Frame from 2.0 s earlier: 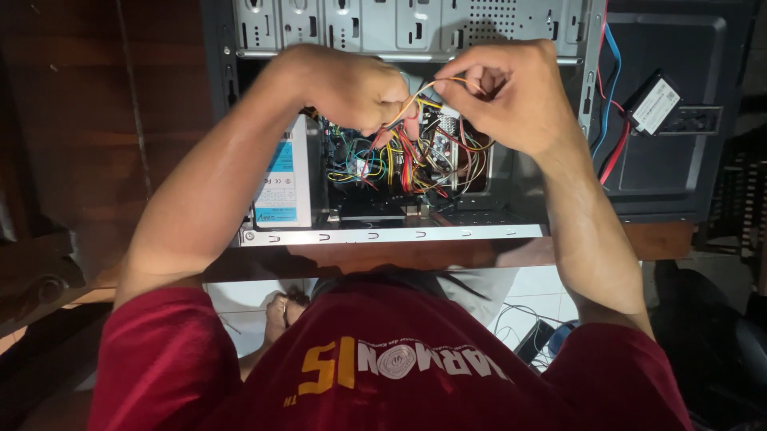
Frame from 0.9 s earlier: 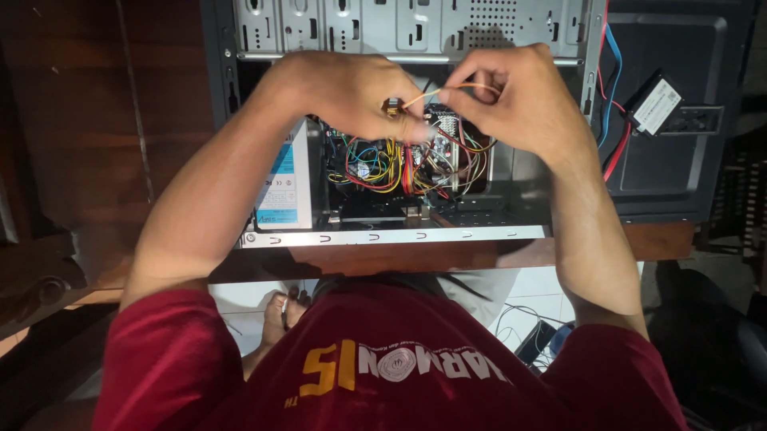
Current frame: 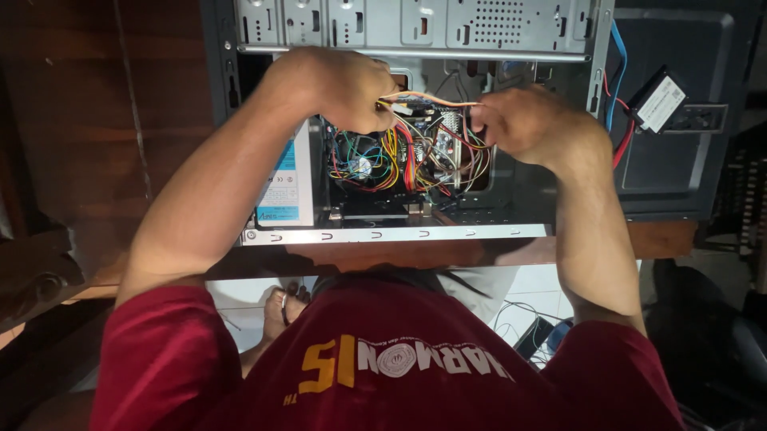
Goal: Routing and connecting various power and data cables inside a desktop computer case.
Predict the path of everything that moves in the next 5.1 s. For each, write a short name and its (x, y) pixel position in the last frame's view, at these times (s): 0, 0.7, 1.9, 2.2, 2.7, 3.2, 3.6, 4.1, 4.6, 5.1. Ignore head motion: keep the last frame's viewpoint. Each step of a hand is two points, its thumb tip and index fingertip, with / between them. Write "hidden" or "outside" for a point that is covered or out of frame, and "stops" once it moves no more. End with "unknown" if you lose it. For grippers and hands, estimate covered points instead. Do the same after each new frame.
thin orange and white wire bundle: (431, 98) (443, 122) (450, 111) (449, 102) (457, 107) (460, 93) (460, 93) (452, 113) (450, 117) (453, 125)
left hand: (382, 119)/(364, 111) (395, 113)/(426, 91) (410, 95)/(419, 88) (438, 95)/(460, 82) (413, 120)/(471, 64) (440, 97)/(454, 54) (445, 92)/(442, 67) (436, 104)/(429, 115) (427, 117)/(441, 116) (425, 131)/(422, 128)
right hand: (489, 117)/(482, 131) (487, 109)/(466, 101) (481, 106)/(467, 105) (496, 130)/(479, 126) (495, 128)/(478, 129) (487, 116)/(471, 116) (473, 118)/(467, 112) (476, 104)/(467, 101) (475, 100)/(484, 99) (477, 103)/(476, 108)

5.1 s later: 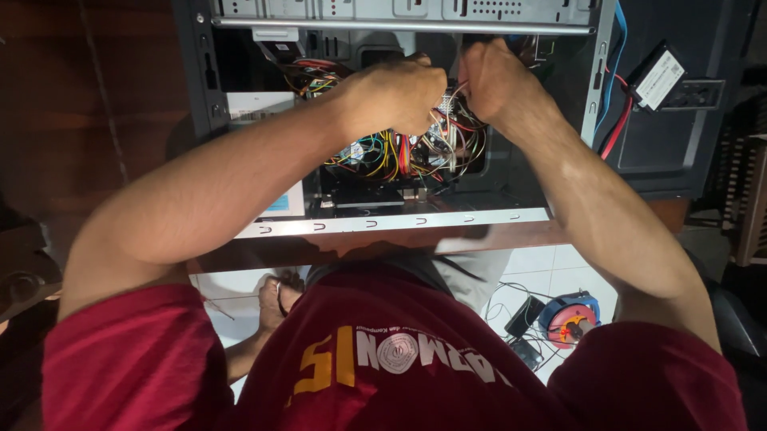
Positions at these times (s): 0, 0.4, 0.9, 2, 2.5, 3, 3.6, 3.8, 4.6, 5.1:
right hand: (473, 83)/(471, 89) (479, 93)/(469, 94) (475, 84)/(473, 89) (490, 83)/(470, 83) (485, 88)/(470, 81) (486, 93)/(471, 86) (472, 89)/(469, 90) (479, 84)/(471, 90) stops

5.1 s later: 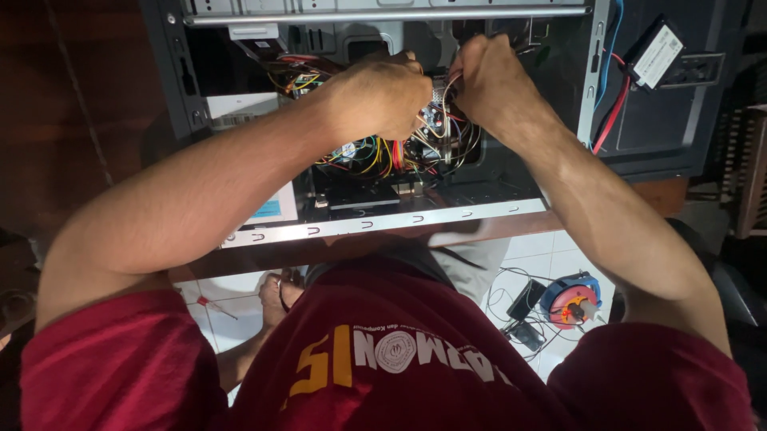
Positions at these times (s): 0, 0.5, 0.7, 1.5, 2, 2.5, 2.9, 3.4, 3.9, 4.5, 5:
thin orange and white wire bundle: (437, 110) (437, 111) (435, 111) (435, 108) (435, 108) (433, 108) (432, 109) (433, 90) (428, 88) (429, 76) (412, 90)
left hand: (406, 113)/(392, 109) (406, 116)/(391, 112) (406, 114)/(391, 111) (408, 114)/(391, 110) (406, 114)/(391, 111) (404, 115)/(391, 108) (405, 110)/(399, 108) (424, 77)/(390, 82) (417, 70)/(391, 57) (416, 63)/(385, 61) (372, 81)/(391, 68)
right hand: (466, 79)/(459, 86) (464, 84)/(456, 86) (472, 85)/(459, 83) (468, 83)/(460, 76) (458, 74)/(457, 71) (475, 76)/(480, 69) (483, 85)/(481, 83) (473, 78)/(473, 64) (471, 67)/(474, 59) (454, 119)/(455, 115) (451, 119)/(444, 107)

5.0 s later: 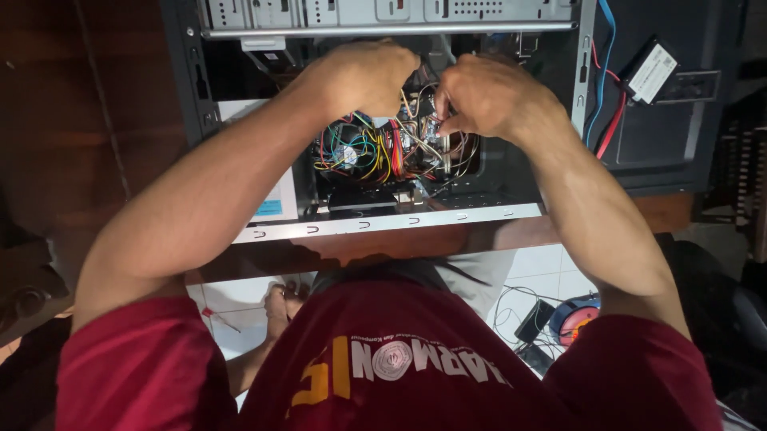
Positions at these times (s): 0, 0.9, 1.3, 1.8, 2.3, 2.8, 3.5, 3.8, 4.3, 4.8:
thin orange and white wire bundle: (413, 103) (418, 113) (428, 107) (409, 99) (416, 107) (425, 108) (430, 86) (425, 87) (432, 91) (430, 92)
left hand: (376, 94)/(394, 83) (389, 103)/(413, 109) (413, 93)/(425, 92) (377, 146)/(391, 93) (391, 139)/(394, 84) (406, 137)/(399, 107) (408, 100)/(398, 119) (370, 104)/(376, 94) (402, 95)/(398, 95) (401, 98)/(407, 96)
right hand: (451, 129)/(443, 118) (452, 108)/(452, 100) (454, 120)/(448, 110) (445, 116)/(462, 111) (439, 94)/(450, 97) (434, 64)/(447, 74) (447, 32)/(469, 66) (441, 73)/(462, 79) (443, 36)/(469, 78) (447, 23)/(470, 75)

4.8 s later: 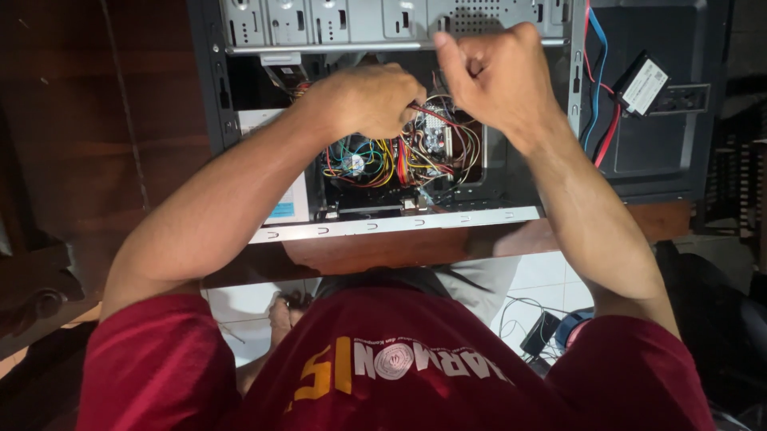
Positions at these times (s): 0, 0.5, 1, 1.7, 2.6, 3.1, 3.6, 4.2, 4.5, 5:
thin orange and white wire bundle: (431, 105) (439, 99) (439, 99) (439, 103) (435, 103) (376, 126) stops
blue SATA data cable: (598, 72) (598, 72) (597, 81) (599, 78) (695, 61) (663, 46) (476, 122) (518, 97) (518, 159) (451, 173)
left hand: (404, 112)/(410, 110) (405, 98)/(425, 79) (404, 99)/(426, 83) (403, 103)/(420, 86) (402, 104)/(421, 87) (453, 37)/(496, 19) outside outside outside (434, 60)/(496, 44)
right hand: (445, 42)/(469, 89) outside/(561, 18) (585, 128)/(594, 125) (596, 131)/(605, 132) (674, 119)/(678, 115) (646, 107)/(668, 91) (497, 179)/(484, 164) (649, 228)/(653, 214) (698, 163)/(720, 136) (495, 65)/(509, 57)

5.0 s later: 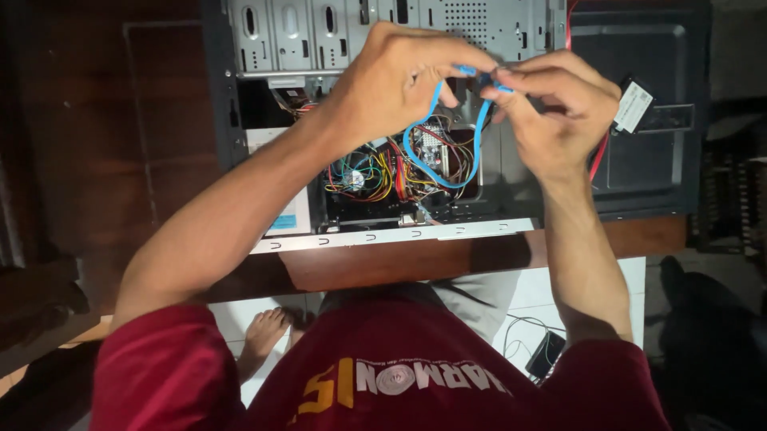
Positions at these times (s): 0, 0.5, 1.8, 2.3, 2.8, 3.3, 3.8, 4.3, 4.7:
blue SATA data cable: (451, 184) (447, 145) (460, 195) (463, 198) (456, 201) (461, 202) (455, 205) (459, 196) (471, 189)
left hand: (434, 81)/(491, 66) (445, 83)/(492, 64) (458, 124)/(453, 120) (452, 140)/(437, 139) (436, 147)/(422, 141) (434, 148)/(420, 148) (436, 152)/(424, 148) (446, 136)/(436, 135) (485, 122)/(484, 100)
right hand: (490, 85)/(503, 78) (465, 97)/(482, 91) (506, 138)/(515, 132) (503, 124)/(513, 132) (505, 125)/(512, 127) (504, 113)/(507, 125) (508, 133)/(498, 136) (499, 109)/(506, 122) (504, 93)/(493, 104)

